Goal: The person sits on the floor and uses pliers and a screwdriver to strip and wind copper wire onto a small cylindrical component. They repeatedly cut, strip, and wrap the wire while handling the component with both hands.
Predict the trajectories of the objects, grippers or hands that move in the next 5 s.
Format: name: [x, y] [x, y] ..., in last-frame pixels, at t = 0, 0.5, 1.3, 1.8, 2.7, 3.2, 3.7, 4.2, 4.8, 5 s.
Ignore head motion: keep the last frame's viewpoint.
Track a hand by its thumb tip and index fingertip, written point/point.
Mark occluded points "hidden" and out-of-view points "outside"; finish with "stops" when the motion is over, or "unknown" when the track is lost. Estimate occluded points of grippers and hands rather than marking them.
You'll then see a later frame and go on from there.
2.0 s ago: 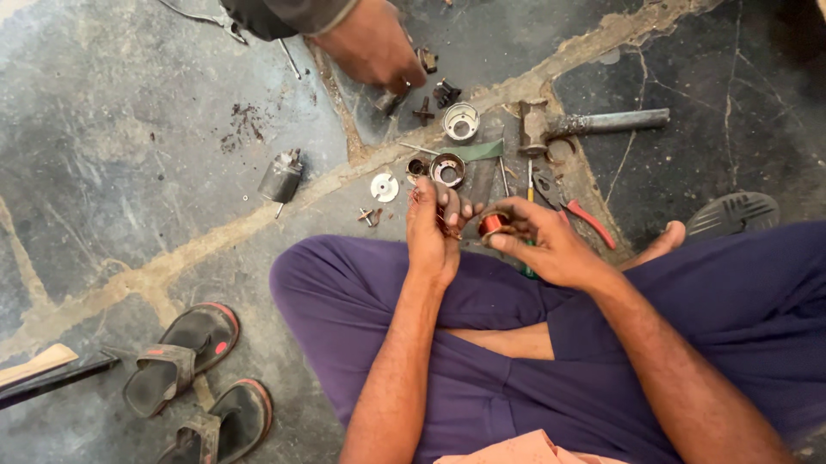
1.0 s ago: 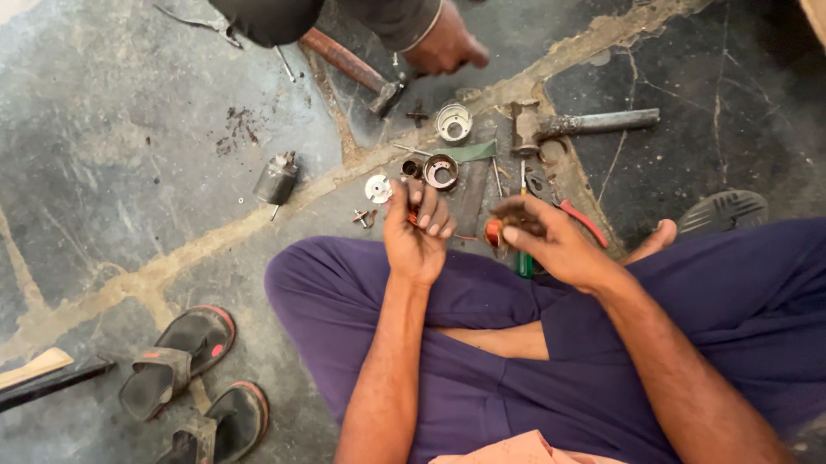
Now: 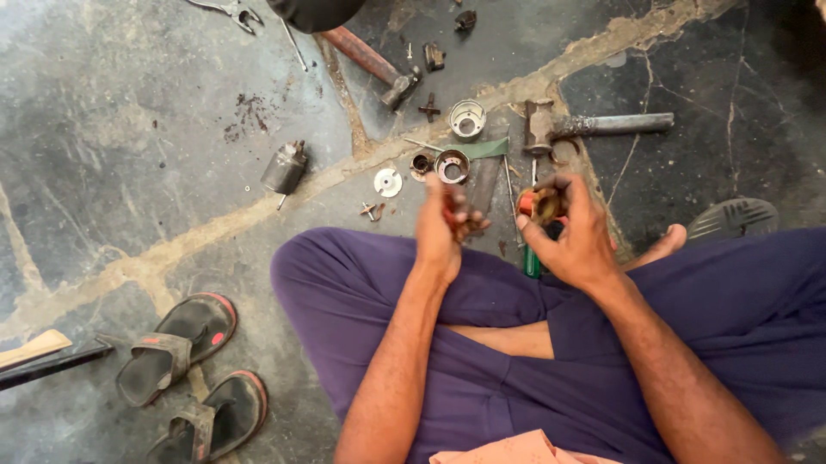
small spool wound with copper wire: [533, 205] [486, 253] [463, 258] [473, 254] [577, 177] [549, 177] [461, 298] [573, 169] [464, 270] [463, 279]
bundle of loose copper wire: [452, 214] [406, 194] [371, 198] [377, 198] hidden hidden [408, 198] [413, 204] [419, 211] [423, 202]
left hand: [434, 179]/[460, 202] [421, 170]/[418, 198] [386, 168]/[395, 186] [400, 165]/[398, 187] [507, 215]/[492, 246] [459, 196]/[470, 208] [375, 190]/[413, 196] [544, 248]/[544, 248] [383, 184]/[414, 193] [389, 184]/[435, 190]
right hand: [519, 217]/[543, 184] [484, 271]/[485, 237] [467, 274]/[464, 242] [455, 276]/[476, 253] [577, 190]/[571, 173] [542, 196]/[550, 183] [477, 316]/[463, 295] [576, 188]/[583, 169] [486, 289]/[472, 265] [483, 301]/[468, 275]

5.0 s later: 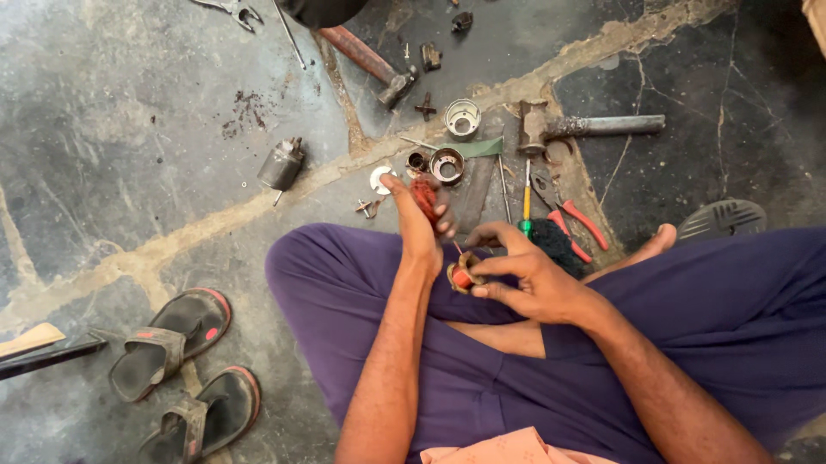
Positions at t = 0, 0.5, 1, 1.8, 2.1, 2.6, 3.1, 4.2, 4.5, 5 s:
small spool wound with copper wire: [463, 276] [524, 200] [484, 243] [517, 216] [544, 182] [478, 255] [489, 252] [530, 190] [520, 195] [503, 227]
bundle of loose copper wire: [425, 198] [509, 231] [500, 225] [486, 215] [508, 240] [483, 231] [461, 222] [510, 240] [513, 248] [473, 186]
left hand: [391, 179]/[437, 186] [503, 201]/[513, 233] [428, 175]/[444, 196] [509, 209]/[502, 206] [500, 218]/[520, 244] [418, 180]/[438, 189] [450, 193]/[462, 187] [519, 254]/[518, 210] [505, 261]/[488, 189] [472, 191]/[465, 173]
right hand: [483, 298]/[468, 271] [532, 217]/[538, 199] [501, 260]/[491, 240] [520, 243]/[518, 218] [544, 203]/[554, 184] [500, 275]/[486, 256] [491, 270]/[501, 260] [534, 212]/[539, 196] [530, 220]/[530, 201] [522, 249]/[513, 234]

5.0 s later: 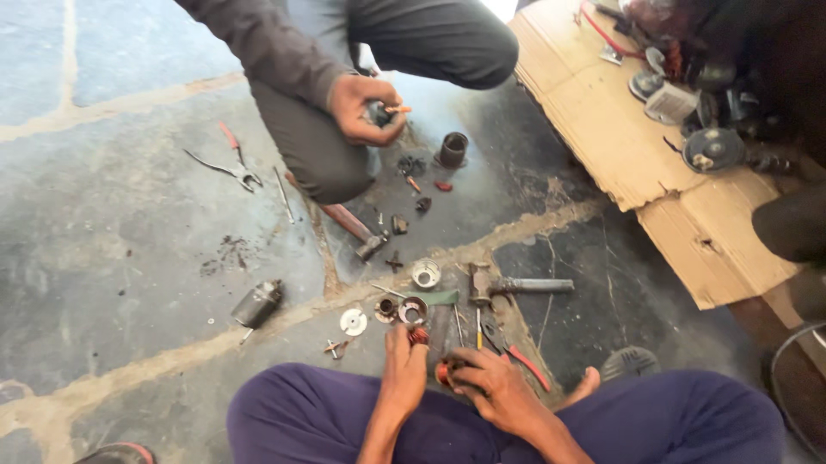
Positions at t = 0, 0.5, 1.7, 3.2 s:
small spool wound with copper wire: [447, 372] [480, 362] [527, 290] [543, 293]
bundle of loose copper wire: [418, 336] [404, 327] [465, 348] [471, 348]
left hand: [418, 340]/[411, 324] [420, 333]/[410, 318] [472, 357]/[473, 350] [464, 343]/[473, 349]
right hand: [464, 394]/[455, 380] [480, 385]/[482, 367] [530, 298]/[528, 290] [540, 314]/[542, 300]

